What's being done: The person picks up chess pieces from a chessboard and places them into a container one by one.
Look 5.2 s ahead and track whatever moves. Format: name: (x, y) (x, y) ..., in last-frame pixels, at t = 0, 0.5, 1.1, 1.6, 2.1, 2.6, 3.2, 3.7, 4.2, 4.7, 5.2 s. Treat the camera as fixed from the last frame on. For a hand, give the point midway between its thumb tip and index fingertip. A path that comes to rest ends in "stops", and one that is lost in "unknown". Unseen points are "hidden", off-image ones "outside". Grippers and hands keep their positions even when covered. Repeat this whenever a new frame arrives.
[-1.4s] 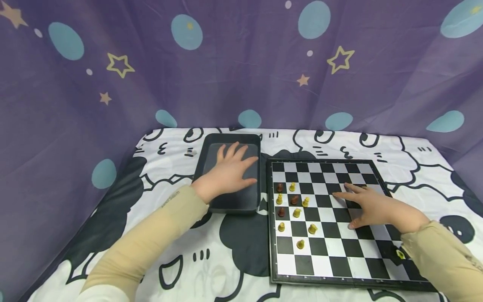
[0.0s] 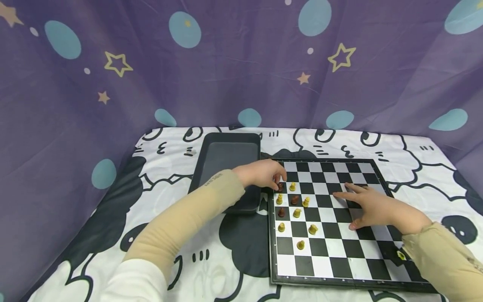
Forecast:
dark brown chess pawn: (280, 187) (280, 188) (279, 187) (282, 184) (281, 182) (277, 177) (264, 169) (251, 167) (243, 165) stops
left hand: (277, 185) (276, 189) (276, 189) (277, 187) (277, 184) (274, 178) (258, 170) (246, 168) (238, 168) stops

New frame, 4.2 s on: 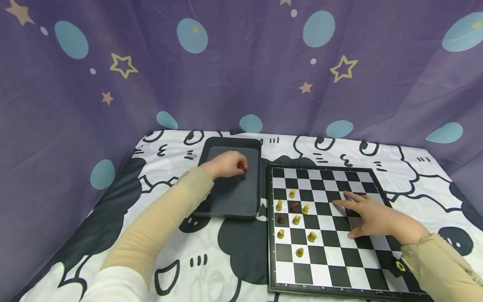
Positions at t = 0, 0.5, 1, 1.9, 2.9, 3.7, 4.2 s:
left hand: (239, 172) (236, 171) (236, 171) (236, 171) (235, 165) (247, 166) (267, 188)

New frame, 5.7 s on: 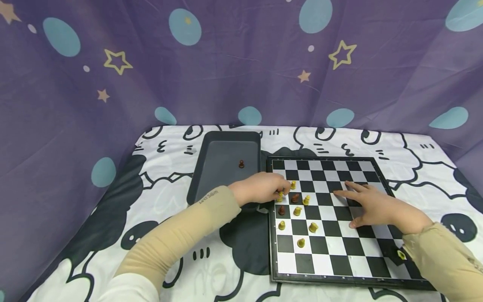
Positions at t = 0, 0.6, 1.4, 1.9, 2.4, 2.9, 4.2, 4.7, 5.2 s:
yellow chess pawn: (280, 197) (280, 197) (280, 196) (276, 190) (265, 182) (252, 176) (231, 164) stops
left hand: (277, 198) (275, 197) (274, 194) (269, 190) (258, 183) (244, 177) (223, 163) stops

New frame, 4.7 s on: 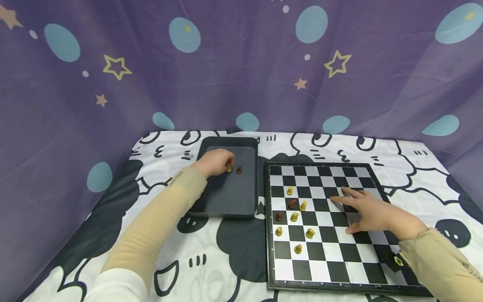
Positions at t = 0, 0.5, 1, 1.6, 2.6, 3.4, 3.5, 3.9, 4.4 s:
left hand: (221, 166) (220, 165) (221, 166) (223, 164) (223, 163) (239, 164) (242, 165) (253, 170) (274, 180)

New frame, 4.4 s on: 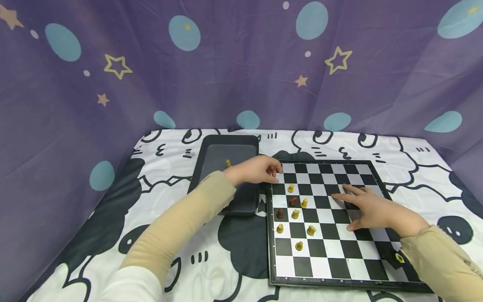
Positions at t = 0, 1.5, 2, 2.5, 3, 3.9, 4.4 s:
yellow chess pawn: (291, 188) (291, 188) (291, 188) (292, 187) (292, 184) (284, 181) (279, 181)
left hand: (275, 178) (287, 186) (287, 187) (287, 187) (286, 185) (279, 182) (274, 181)

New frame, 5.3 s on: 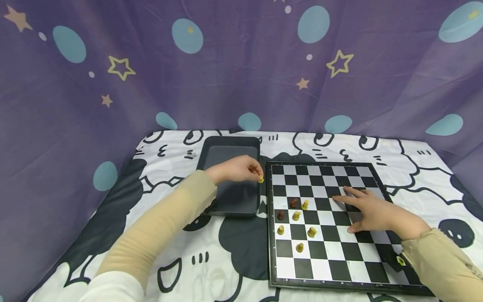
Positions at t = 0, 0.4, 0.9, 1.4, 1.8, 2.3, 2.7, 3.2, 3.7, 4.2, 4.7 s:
yellow chess pawn: (260, 179) (251, 177) (245, 174) stops
left hand: (255, 179) (246, 177) (240, 174) (239, 173) (242, 174) (241, 175) (241, 175) (240, 176) (240, 174) (240, 169) (246, 170)

